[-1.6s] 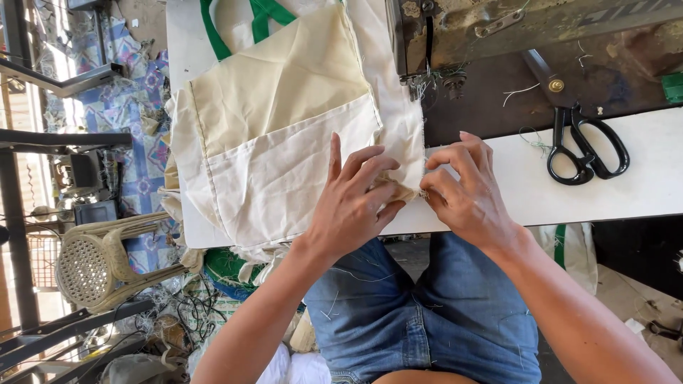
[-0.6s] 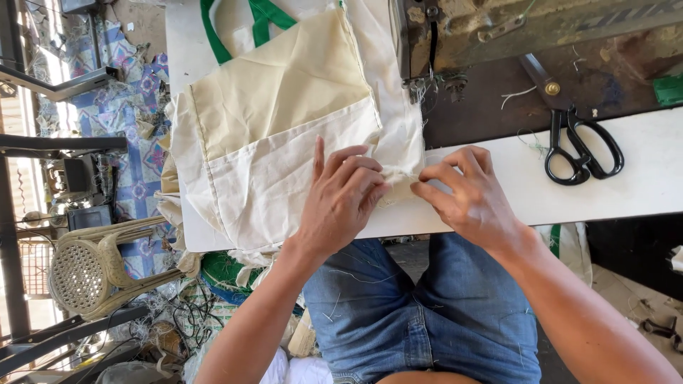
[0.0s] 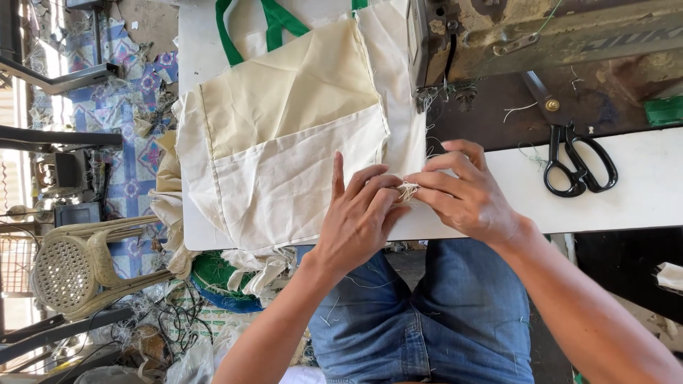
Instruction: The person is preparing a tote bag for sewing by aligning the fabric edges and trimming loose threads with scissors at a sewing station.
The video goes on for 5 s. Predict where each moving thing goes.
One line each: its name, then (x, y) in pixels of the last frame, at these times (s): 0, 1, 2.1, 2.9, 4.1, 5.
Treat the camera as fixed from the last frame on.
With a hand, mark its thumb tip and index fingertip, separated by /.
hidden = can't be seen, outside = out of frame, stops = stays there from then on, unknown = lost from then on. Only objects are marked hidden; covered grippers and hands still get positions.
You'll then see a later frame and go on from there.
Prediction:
left hand: (413, 205)/(398, 195) (409, 189)/(395, 189) (400, 188)/(393, 188) (390, 178)/(371, 175) (383, 172)/(372, 179) (426, 189)/(427, 159)
right hand: (407, 195)/(411, 193) (416, 181)/(413, 166) (408, 184)/(407, 168) (397, 178)/(404, 182) (389, 172)/(391, 178) (422, 194)/(417, 201)

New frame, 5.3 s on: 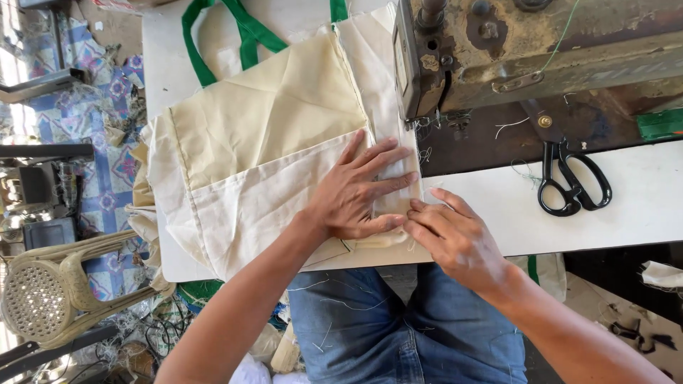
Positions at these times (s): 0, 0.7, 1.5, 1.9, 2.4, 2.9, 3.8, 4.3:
cream tote bag with green handles: (286, 155) (278, 150) (270, 111) (269, 98) (264, 94) (271, 94) (276, 93) (271, 97)
left hand: (404, 219)/(417, 176) (397, 216)/(404, 180) (390, 171)/(400, 142) (388, 157)/(394, 139) (403, 158)/(398, 135) (401, 145)/(397, 141) (404, 130)/(394, 137) (399, 130)/(385, 143)
right hand: (412, 226)/(405, 224) (416, 213)/(404, 216) (420, 160)/(398, 166) (427, 143)/(404, 153) (401, 145)/(400, 147) (417, 138)/(404, 136) (419, 148)/(422, 149) (422, 172)/(463, 175)

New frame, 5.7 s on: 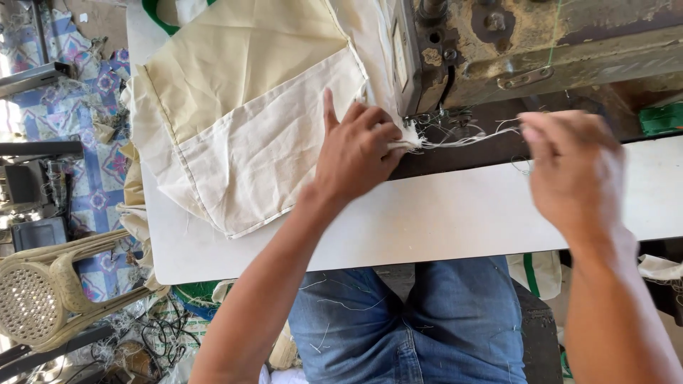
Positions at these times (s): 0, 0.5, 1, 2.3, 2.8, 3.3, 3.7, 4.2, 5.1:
black-handled scissors: hidden (557, 161) (562, 260) (479, 232) (486, 234) (621, 273) (607, 163) (615, 133) (615, 133)
left hand: (403, 149)/(397, 140) (410, 150)/(416, 147) (412, 143)/(416, 152) (422, 140)/(420, 138) (430, 156)/(430, 164) (466, 322)/(419, 320) (477, 261)/(429, 261) (395, 131)/(390, 141) (388, 147)/(389, 144)
right hand: (532, 128)/(526, 118) (556, 194)/(570, 148) (589, 318)/(555, 254) (458, 277)/(483, 223) (466, 290)/(489, 233) (590, 339)/(629, 269) (586, 212)/(613, 168) (574, 167)/(551, 158) (423, 152)/(415, 139)

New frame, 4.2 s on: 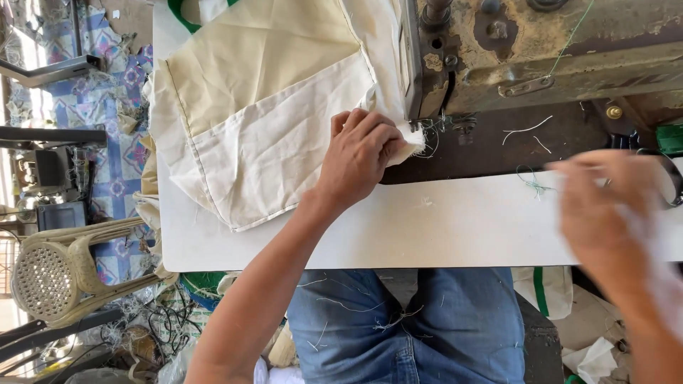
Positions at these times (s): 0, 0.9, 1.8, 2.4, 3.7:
left hand: (399, 135)/(393, 145) (392, 150)/(393, 147) (406, 162)/(402, 157) (413, 160)/(406, 159) (404, 154)/(406, 147)
right hand: (581, 180)/(557, 170) (427, 157)/(420, 144) (423, 171)/(426, 159) (415, 216)/(422, 157) (415, 200)/(418, 140)

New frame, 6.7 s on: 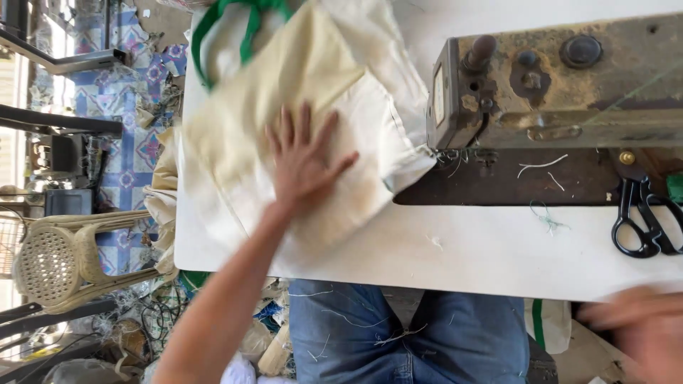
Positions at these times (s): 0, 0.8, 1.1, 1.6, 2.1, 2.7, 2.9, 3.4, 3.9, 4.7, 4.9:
cream tote bag with green handles: (304, 133) (337, 255) (328, 257) (331, 245) (337, 250) (333, 247) (332, 245) (336, 244) (331, 236) (338, 248) (336, 250)
left hand: (354, 158)/(333, 114) (381, 176)/(390, 162) (428, 185)/(389, 167) (389, 147)/(386, 155) (408, 152)/(398, 152) (404, 142)/(408, 143) (407, 132)/(408, 139) (375, 166)/(376, 160) (389, 144)/(400, 120) (419, 197)/(411, 198) (420, 209)/(407, 199)
right hand: (560, 354)/(529, 349) (423, 302)/(402, 291) (395, 316)/(394, 297) (385, 291)/(410, 248) (404, 241)/(421, 228) (411, 242)/(419, 220) (399, 236)/(398, 220) (403, 252)/(399, 241) (404, 257)/(403, 244) (421, 271)/(425, 259) (424, 274)/(423, 269)

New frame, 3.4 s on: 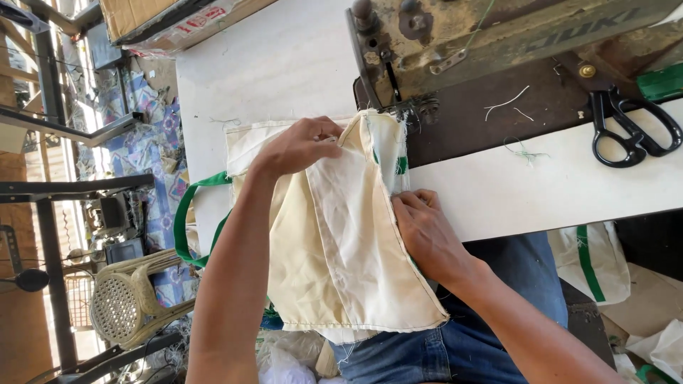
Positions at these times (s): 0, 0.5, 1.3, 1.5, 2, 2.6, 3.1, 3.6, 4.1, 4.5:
cream tote bag with green handles: (326, 224) (320, 218) (329, 228) (328, 230) (326, 229) (328, 228) (329, 230) stops
left hand: (342, 146)/(346, 141) (354, 123)/(358, 99) (392, 164)/(386, 167) (397, 175)/(382, 169) (395, 175)/(374, 172) (390, 175)/(383, 169) (390, 173)/(384, 168) (389, 169)/(384, 166) (389, 172)/(394, 130) (389, 173)/(393, 128)
right hand: (388, 218)/(383, 209) (389, 223)/(385, 210) (407, 231)/(410, 220) (411, 233)/(412, 229) (464, 170)/(474, 138) (430, 230)/(425, 226) (417, 235)/(414, 230) (404, 220)/(411, 216) (410, 216)/(416, 215) (410, 213)/(418, 215)

